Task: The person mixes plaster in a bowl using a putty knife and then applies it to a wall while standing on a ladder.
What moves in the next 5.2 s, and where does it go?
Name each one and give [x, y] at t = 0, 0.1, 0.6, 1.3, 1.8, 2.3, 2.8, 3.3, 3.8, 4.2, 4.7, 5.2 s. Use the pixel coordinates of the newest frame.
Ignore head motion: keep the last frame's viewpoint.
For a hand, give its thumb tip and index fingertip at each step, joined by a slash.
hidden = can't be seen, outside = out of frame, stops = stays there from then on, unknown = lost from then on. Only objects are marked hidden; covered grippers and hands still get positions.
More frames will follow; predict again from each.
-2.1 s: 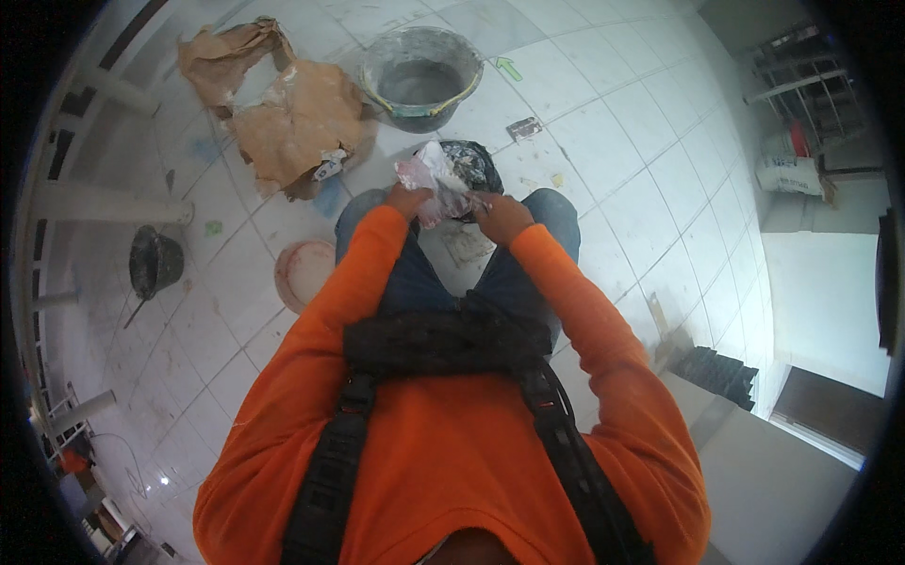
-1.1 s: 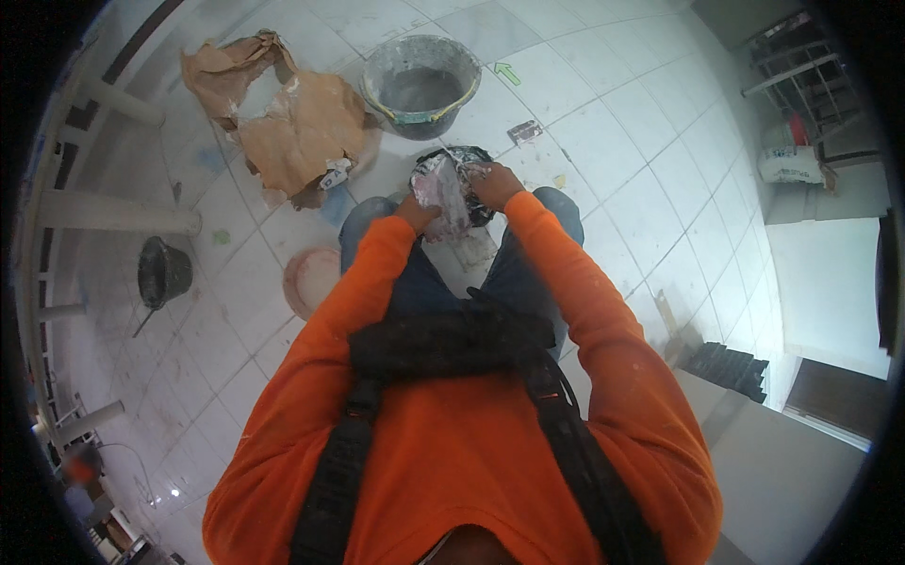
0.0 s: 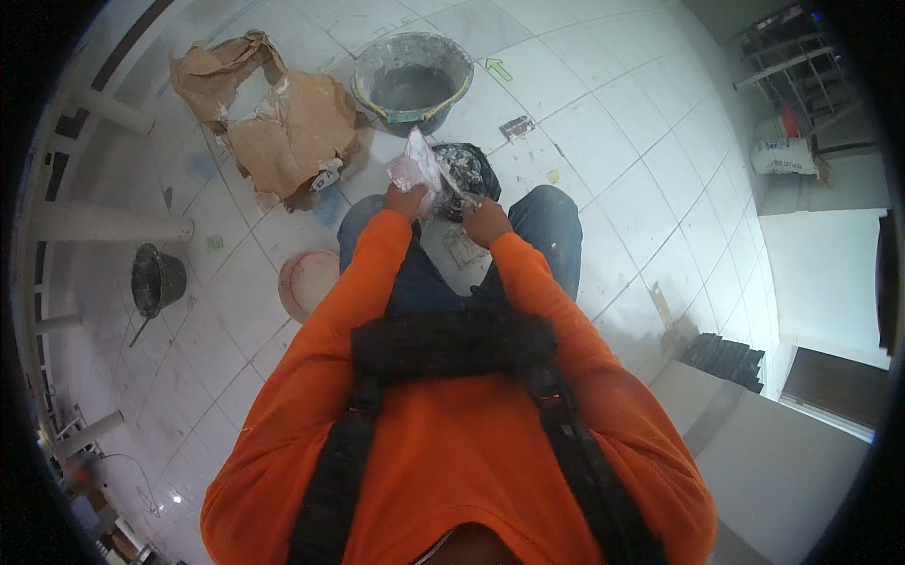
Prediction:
red plastic scraper: [416, 167] [396, 167] [417, 170] [437, 174] [424, 168] [426, 162] [421, 163] [422, 158] [425, 170] [409, 160] [416, 167] [433, 190]
metal putty knife: [455, 189] [435, 191] [471, 161] [461, 193] [478, 177] [443, 206] [441, 205] [455, 205] [468, 189] [482, 158] [473, 198] [466, 149]
left hand: [424, 184]/[410, 177] [403, 183]/[392, 176] [420, 190]/[406, 181] [441, 203]/[433, 195] [426, 185]/[420, 175] [428, 182]/[420, 173] [423, 188]/[410, 180] [426, 180]/[416, 172] [421, 184]/[415, 178] [398, 172]/[403, 170] [401, 167]/[410, 178] [421, 192]/[424, 193]
right hand: [466, 208]/[467, 209] [446, 208]/[445, 204] [472, 182]/[487, 165] [465, 213]/[472, 198] [479, 177]/[477, 171] [474, 191]/[465, 195] [452, 208]/[441, 204] [462, 228]/[463, 200] [475, 207]/[473, 184] [500, 184]/[493, 168] [500, 219]/[487, 206] [486, 166]/[475, 159]

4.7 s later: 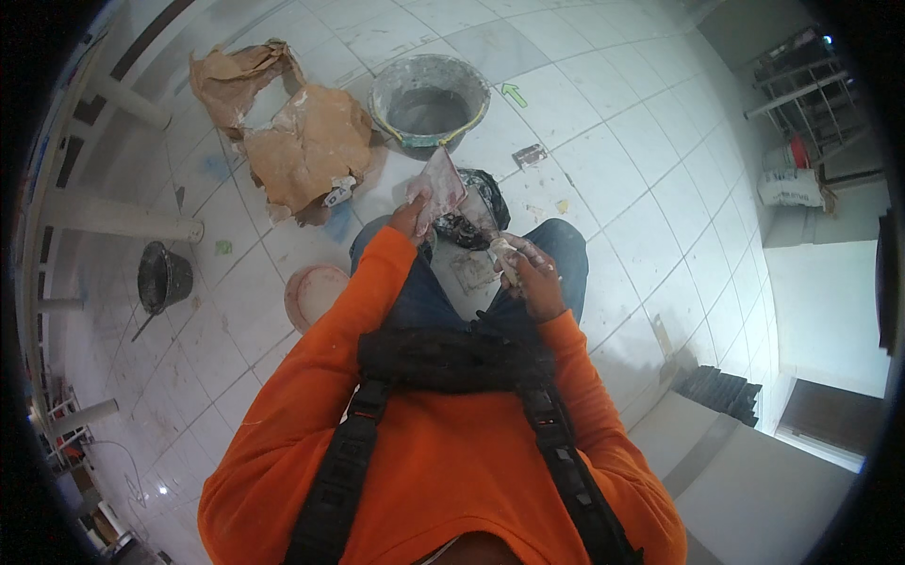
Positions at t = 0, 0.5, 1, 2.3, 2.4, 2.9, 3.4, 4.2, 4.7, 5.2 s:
red plastic scraper: [436, 192] [451, 218] [414, 192] [432, 188] [434, 189] [428, 194] [409, 186] [453, 198] [454, 191] [440, 198]
metal putty knife: [489, 230] [487, 180] [490, 197] [447, 227] [445, 226] [477, 194] [489, 204] [503, 222] [502, 223] [500, 187]
left hand: [421, 191]/[429, 202] [439, 218]/[442, 219] [422, 191]/[432, 201] [413, 215]/[423, 219] [414, 215]/[425, 218] [429, 187]/[440, 188] [419, 205]/[414, 197] [442, 209]/[437, 213] [445, 205]/[441, 206] [425, 203]/[427, 196]
right hand: [513, 253]/[502, 239] [504, 199]/[494, 191] [505, 225]/[500, 217] [468, 257]/[471, 233] [464, 256]/[467, 232] [490, 226]/[499, 203] [492, 233]/[505, 212] [513, 217]/[498, 223] [507, 227]/[487, 239] [515, 206]/[505, 218]

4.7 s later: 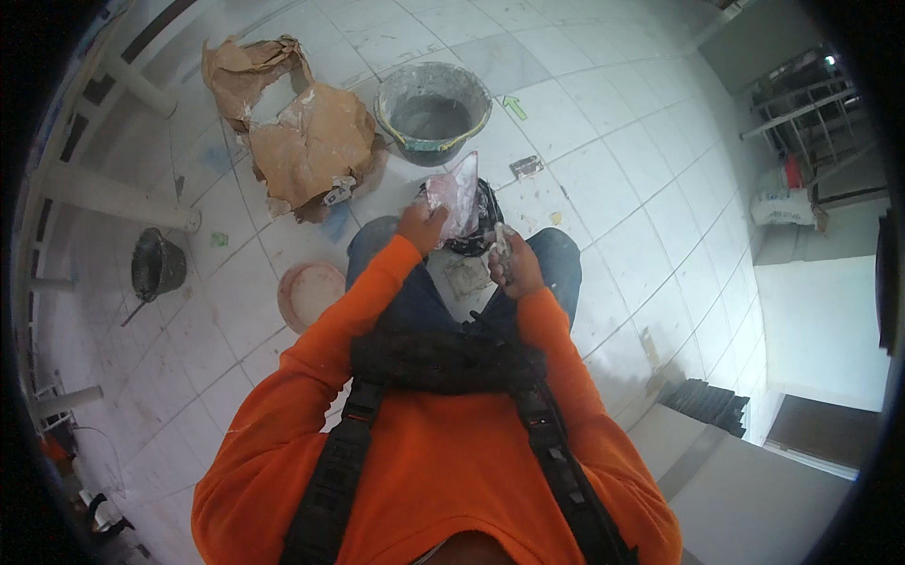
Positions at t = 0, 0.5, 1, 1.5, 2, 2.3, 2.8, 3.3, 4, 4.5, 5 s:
red plastic scraper: [452, 196] [439, 202] [437, 187] [422, 203] [428, 199] [452, 224] [415, 195] [406, 181] [420, 160] [340, 193] [346, 345]
metal putty knife: [498, 229] [506, 195] [460, 246] [499, 213] [486, 236] [504, 179] [511, 189] [517, 172] [494, 181] [514, 181] [539, 184]
left hand: [443, 209]/[439, 210] [424, 206]/[426, 199] [425, 203]/[423, 194] [401, 195]/[410, 185] [412, 193]/[427, 206] [436, 207]/[438, 202] [412, 208]/[417, 193] [385, 197]/[407, 187] [425, 185]/[420, 173] [357, 207]/[355, 202] [329, 318]/[345, 332]
right hand: [503, 233]/[483, 244] [511, 212]/[501, 223] [462, 259]/[457, 250] [507, 225]/[513, 208] [478, 270]/[486, 244] [499, 215]/[509, 199] [499, 224]/[507, 214] [518, 197]/[525, 182] [466, 216]/[477, 198] [494, 224]/[517, 206] [536, 220]/[532, 215]

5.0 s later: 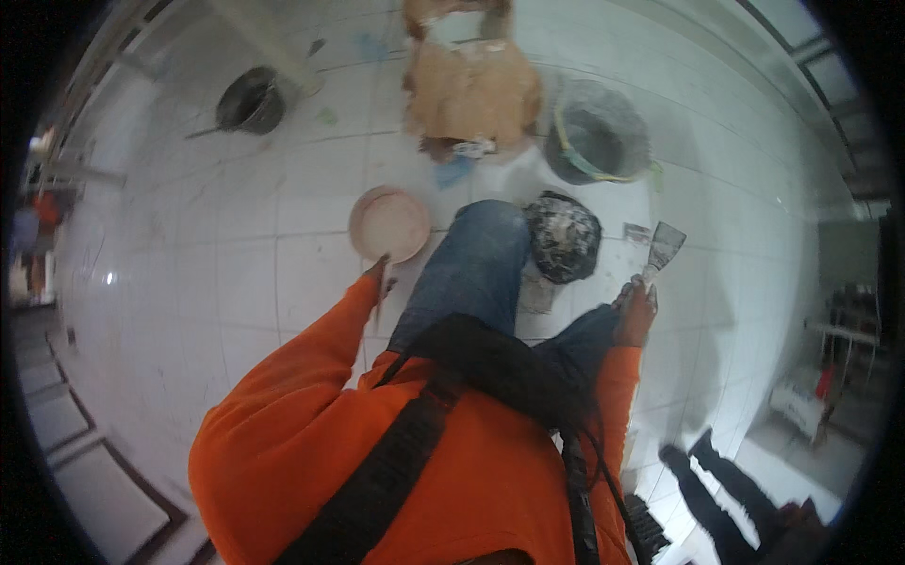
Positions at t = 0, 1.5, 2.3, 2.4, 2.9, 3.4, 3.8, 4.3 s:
red plastic scraper: [382, 287] [354, 246] [359, 249] [358, 256] [421, 201] [481, 164] [476, 172] [472, 183]
metal putty knife: [660, 256] hidden hidden hidden [488, 60] stops
pink plastic bowl: [389, 226] [429, 125] [404, 153] [403, 161] [494, 112] [535, 107] [533, 106] [526, 107]
clear plastic cup: hidden hidden hidden hidden [582, 129] [587, 82] [576, 84] [579, 90]
left hand: [380, 254]/[387, 274] [368, 157]/[390, 160] [346, 187]/[363, 185] [347, 192]/[364, 190] [442, 134]/[449, 144] [495, 122]/[503, 136] [491, 128]/[497, 137] [485, 133]/[489, 138]
right hand: [626, 278]/[624, 271] [426, 197]/[423, 186] [549, 152]/[550, 145] [549, 150]/[550, 143] [592, 128]/[597, 123] [604, 75]/[611, 75] [591, 75]/[598, 71] [593, 84]/[599, 79]

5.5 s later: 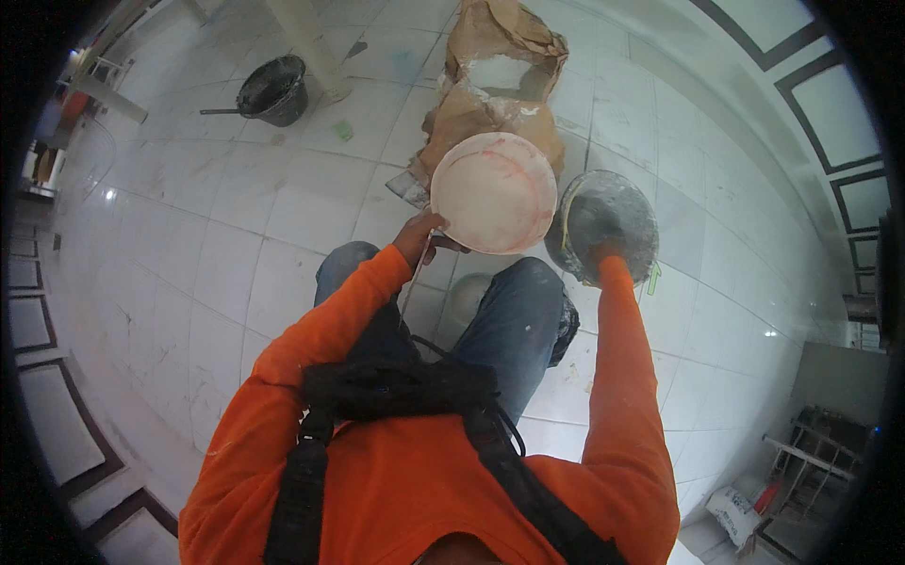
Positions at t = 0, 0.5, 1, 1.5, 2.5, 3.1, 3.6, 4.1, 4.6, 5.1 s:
red plastic scraper: [414, 280] [428, 294] [434, 301] [425, 299] [413, 300] [411, 299] [413, 302] [416, 299] [414, 296] [413, 291]
metal putty knife: [409, 188] [409, 188] [439, 122] [489, 27] [506, 189] [480, 197] [484, 189] [486, 196] [483, 190] [487, 182]
left hand: [445, 216]/[453, 217] [450, 218]/[460, 214] [451, 227]/[458, 219] [455, 236]/[468, 226] [446, 240]/[457, 231] [448, 238]/[461, 225] [449, 241]/[460, 226] [451, 233]/[466, 224] [450, 234]/[462, 221] [450, 226]/[462, 215]
right hand: [596, 238]/[607, 237] [426, 197]/[434, 181] [403, 202]/[405, 192] [538, 3]/[517, 14] [521, 192]/[528, 184] [500, 203]/[502, 189] [501, 194]/[506, 194] [505, 201]/[513, 192] [500, 194]/[506, 193] [503, 190]/[513, 185]

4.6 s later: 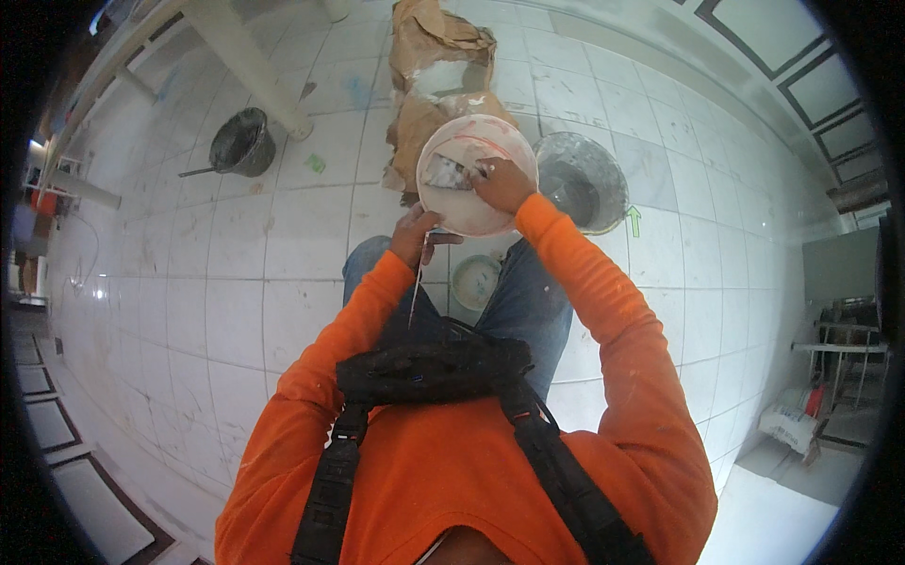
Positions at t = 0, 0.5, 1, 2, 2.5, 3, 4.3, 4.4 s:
red plastic scraper: [419, 280] [417, 276] [392, 270] [374, 264] [389, 286] [393, 293] [417, 292] [419, 291]
metal putty knife: [454, 172] [455, 165] [578, 203] [582, 199] [465, 174] [455, 166] [484, 159] [486, 158]
pink plastic bowl: [477, 175] [476, 171] [447, 166] [446, 156] [455, 173] [457, 172] [463, 171] [467, 170]
left hand: [436, 214]/[443, 204] [434, 208]/[442, 199] [398, 202]/[409, 201] [391, 191]/[404, 186] [407, 212]/[420, 202] [414, 222]/[420, 203] [432, 219]/[432, 204] [436, 221]/[436, 206]
right hand: [469, 172]/[475, 171] [471, 167]/[478, 164] [595, 227]/[585, 219] [593, 234]/[585, 223] [482, 179]/[471, 189] [471, 173]/[459, 182] [485, 184]/[495, 173] [484, 184]/[495, 171]

